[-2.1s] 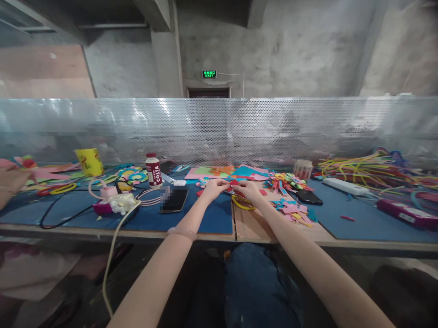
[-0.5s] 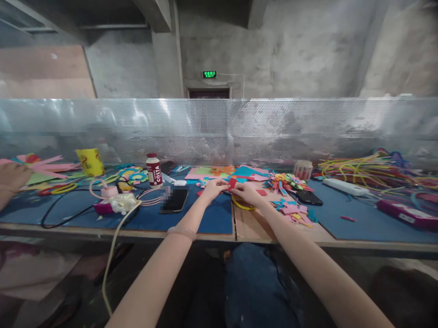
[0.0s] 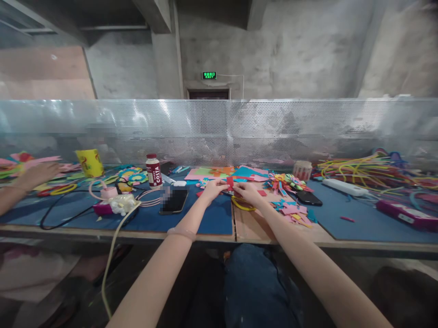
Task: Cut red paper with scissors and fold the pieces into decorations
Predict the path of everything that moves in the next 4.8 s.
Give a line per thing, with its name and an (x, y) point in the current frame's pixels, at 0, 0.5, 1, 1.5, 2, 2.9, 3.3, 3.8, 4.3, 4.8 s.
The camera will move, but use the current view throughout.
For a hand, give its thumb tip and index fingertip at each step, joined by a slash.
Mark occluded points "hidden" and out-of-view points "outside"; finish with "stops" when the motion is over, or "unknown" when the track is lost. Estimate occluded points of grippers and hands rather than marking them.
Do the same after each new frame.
left hand: (230, 186)/(229, 186) (234, 190)/(231, 184) (233, 189)/(231, 186) (228, 184)/(229, 182) (230, 186)/(232, 184) (229, 184)/(231, 183) (227, 178)/(226, 179) (230, 183)/(228, 182) stops

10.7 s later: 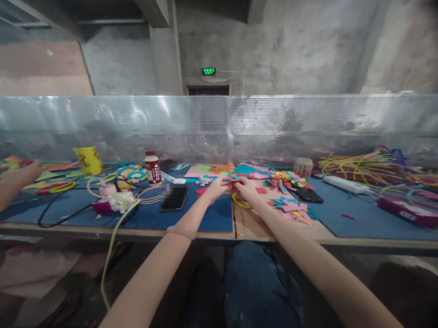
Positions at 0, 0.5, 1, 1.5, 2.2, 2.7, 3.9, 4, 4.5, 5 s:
left hand: (234, 186)/(233, 180) (234, 186)/(233, 180) (233, 184)/(232, 178) (230, 178)/(235, 185) stops

